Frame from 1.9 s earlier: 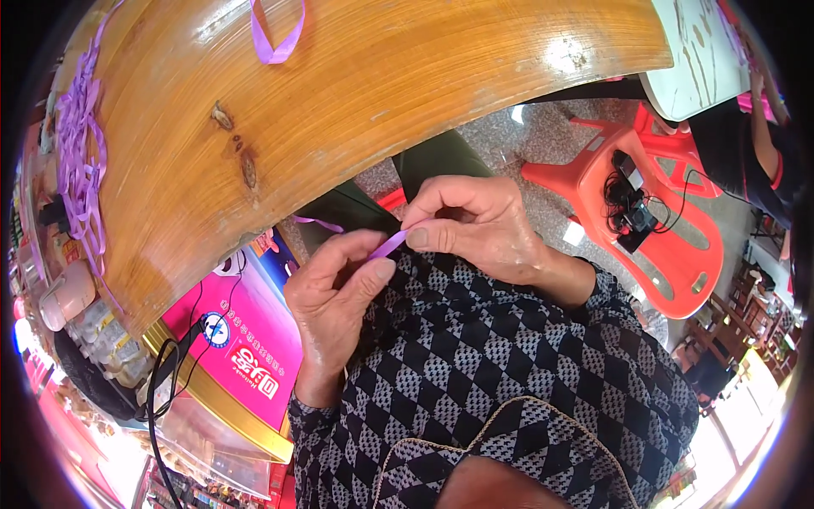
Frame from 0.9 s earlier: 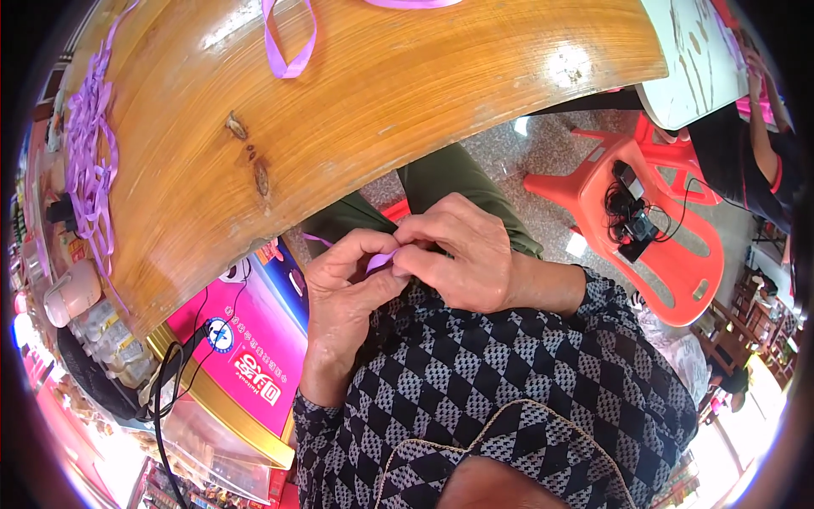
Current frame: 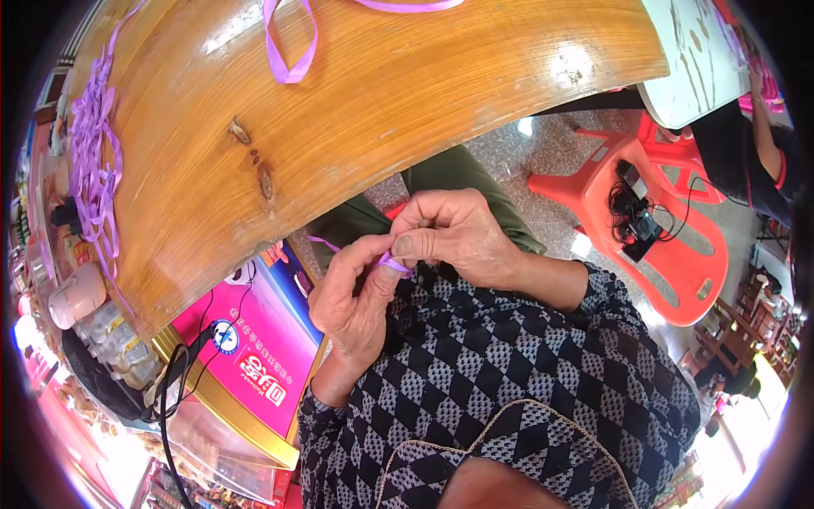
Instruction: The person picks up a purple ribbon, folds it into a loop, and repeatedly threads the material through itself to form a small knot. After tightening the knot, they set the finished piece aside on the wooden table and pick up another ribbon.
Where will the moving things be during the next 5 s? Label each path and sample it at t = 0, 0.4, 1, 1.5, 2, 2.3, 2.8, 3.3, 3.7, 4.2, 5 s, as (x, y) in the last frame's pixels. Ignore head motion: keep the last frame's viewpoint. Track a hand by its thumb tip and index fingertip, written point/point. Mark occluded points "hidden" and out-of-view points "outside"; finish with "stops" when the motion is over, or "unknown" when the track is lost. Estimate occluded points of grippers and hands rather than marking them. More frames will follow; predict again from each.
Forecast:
single purple ribbon: (393, 263) (382, 258) (387, 245) (378, 277) (395, 279) (396, 272) (395, 264) (401, 262) (402, 270) (406, 257) (405, 274)
left hand: (396, 259)/(381, 239) (380, 250)/(386, 252) (376, 245)/(387, 240) (281, 277)/(316, 256) (400, 292)/(390, 269) (396, 281)/(390, 269) (391, 274)/(389, 261) (395, 272)/(391, 261) (396, 274)/(392, 265) (394, 264)/(393, 260) (389, 274)/(389, 274)
right hand: (398, 244)/(401, 244) (398, 258)/(400, 248) (404, 253)/(408, 241) (420, 267)/(429, 260) (416, 268)/(426, 270) (414, 263)/(419, 263) (411, 260)/(415, 255) (411, 265)/(416, 260) (412, 268)/(416, 263) (412, 280)/(401, 252) (403, 296)/(400, 269)

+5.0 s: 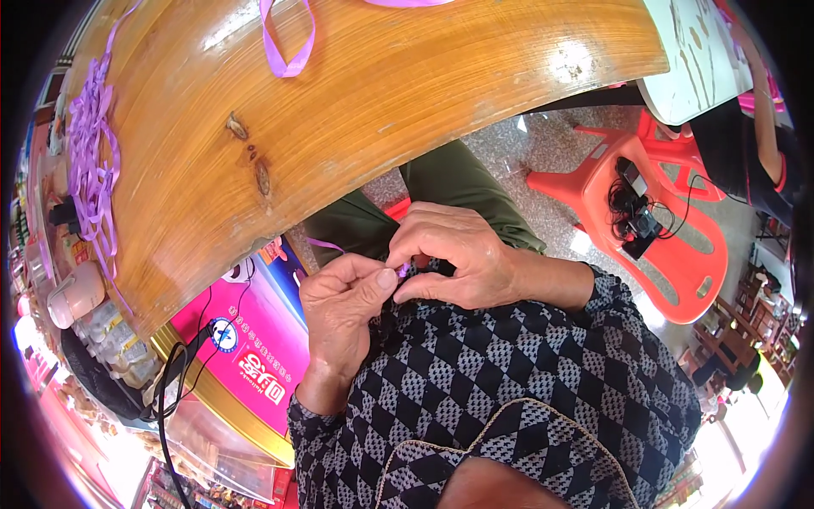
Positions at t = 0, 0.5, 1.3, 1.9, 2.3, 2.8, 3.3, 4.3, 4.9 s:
single purple ribbon: (403, 270) (399, 287) (402, 265) (410, 269) (407, 265) (347, 311) (358, 283) (383, 227) (389, 258)
left hand: (388, 270)/(387, 271) (391, 284)/(391, 283) (397, 269)/(397, 264) (405, 281)/(400, 272) (403, 277)/(401, 273) (345, 330)/(339, 317) (167, 351)/(174, 346) (292, 272)/(314, 246) (412, 285)/(406, 265)
right hand: (402, 292)/(398, 265) (410, 289)/(416, 276) (416, 262)/(412, 256) (426, 255)/(424, 256) (421, 266)/(410, 253) (382, 323)/(349, 282) (450, 236)/(450, 231) (466, 209)/(468, 209) (410, 257)/(401, 249)

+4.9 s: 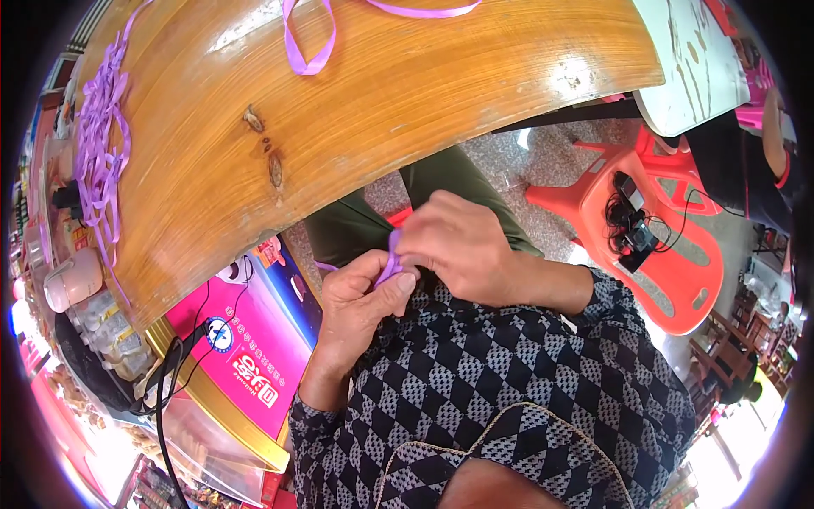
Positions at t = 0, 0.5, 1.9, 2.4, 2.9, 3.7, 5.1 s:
single purple ribbon: (392, 258) (388, 279) (388, 252) (381, 273) (393, 276) (410, 261) (416, 264)
left hand: (414, 286)/(408, 267) (406, 300)/(405, 284) (377, 251)/(388, 254) (293, 295)/(301, 262) (386, 288)/(365, 252) (409, 269)/(407, 256) (413, 271)/(409, 259)
right hand: (413, 257)/(405, 249) (397, 258)/(399, 242) (409, 276)/(408, 261) (421, 266)/(432, 259) (419, 275)/(433, 275) (425, 262)/(431, 249) (430, 268)/(431, 253)

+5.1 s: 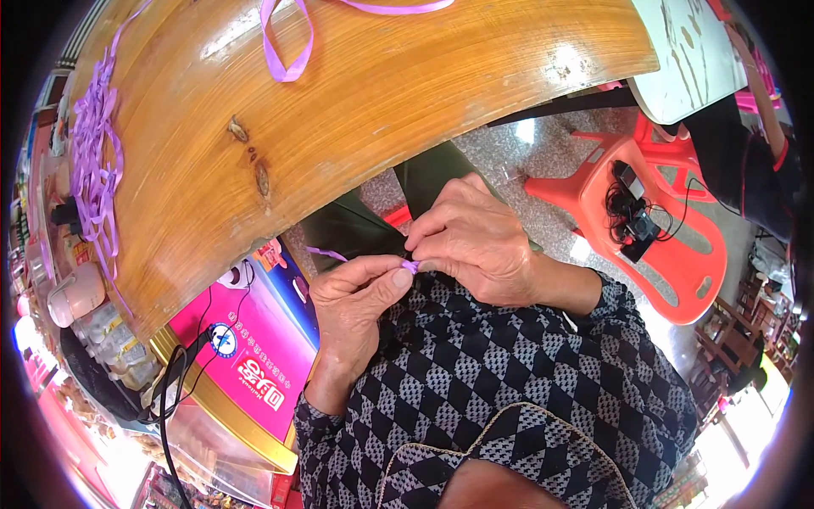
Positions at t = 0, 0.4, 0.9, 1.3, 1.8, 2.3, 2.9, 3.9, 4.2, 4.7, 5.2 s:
single purple ribbon: (410, 266) (411, 269) (415, 265) (415, 263) (413, 271) (414, 263) (413, 272) (430, 306) (445, 226) (397, 272) (402, 268)
left hand: (407, 272)/(403, 260) (409, 272)/(405, 259) (404, 265)/(404, 257) (400, 264)/(403, 258) (406, 270)/(407, 264) (404, 265)/(405, 261) (410, 276)/(408, 277) (405, 305)/(400, 298) (350, 293)/(347, 284) (345, 248)/(375, 225) (393, 273)/(401, 279)
right hand: (424, 269)/(424, 254) (422, 267)/(427, 258) (428, 272)/(423, 250) (419, 281)/(411, 254) (423, 278)/(421, 264) (423, 269)/(426, 254) (423, 283)/(424, 270) (448, 306)/(455, 289) (578, 164)/(586, 154) (409, 288)/(387, 248) (402, 282)/(406, 268)

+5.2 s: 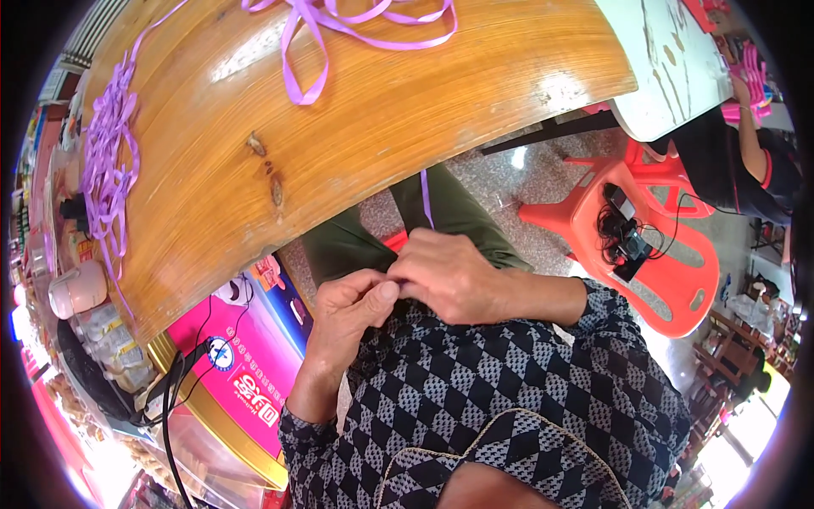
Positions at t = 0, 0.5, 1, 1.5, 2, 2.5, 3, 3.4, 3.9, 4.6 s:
single purple ribbon: (399, 280) (408, 235) (400, 226) (399, 230) (392, 278) (394, 266) (387, 264) (382, 265) (410, 243) (409, 250)
loose bundle of purple ribbons: (331, 25) (331, 25) (331, 25) (331, 25) (331, 25) (331, 25) (331, 25) (331, 25) (331, 25) outside
left hand: (391, 284)/(398, 292) (241, 312)/(247, 323) (223, 312)/(227, 309) (234, 307)/(235, 297) (378, 289)/(378, 265) (389, 284)/(382, 259) (383, 279)/(378, 262) (373, 276)/(370, 266) (381, 267)/(382, 256) (397, 266)/(397, 258)
right hand: (400, 294)/(403, 279) (577, 163)/(577, 159) (581, 149)/(575, 147) (572, 152)/(562, 142) (413, 297)/(405, 279) (404, 272)/(399, 259) (403, 272)/(399, 258) (394, 271)/(403, 262) (418, 103)/(426, 91) outside

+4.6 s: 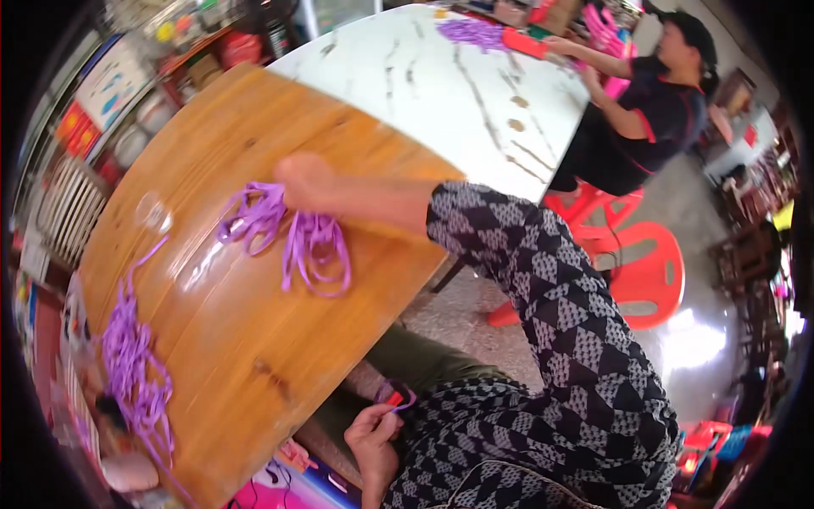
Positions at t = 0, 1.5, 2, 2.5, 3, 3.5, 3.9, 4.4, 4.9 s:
single purple ribbon: (398, 398) (390, 403) (391, 405) (390, 405) (385, 400) (381, 412) (375, 407) (387, 396) (387, 406)
loose bundle of purple ribbons: (287, 223) (542, 82) stops
left hand: (394, 412)/(392, 407) (389, 411)/(387, 399) (387, 413)/(382, 401) (388, 410)/(386, 405) (384, 413)/(382, 411) (375, 409)/(377, 411) (373, 404)/(374, 404) (387, 404)/(378, 395) (388, 409)/(378, 406)
right hand: (296, 181)/(298, 179) (400, 404)/(394, 395) (399, 407)/(397, 397) (394, 409)/(396, 400) (397, 408)/(397, 404) (389, 413)/(401, 407) (388, 410)/(394, 405) (397, 398)/(392, 392) (393, 407)/(390, 397)

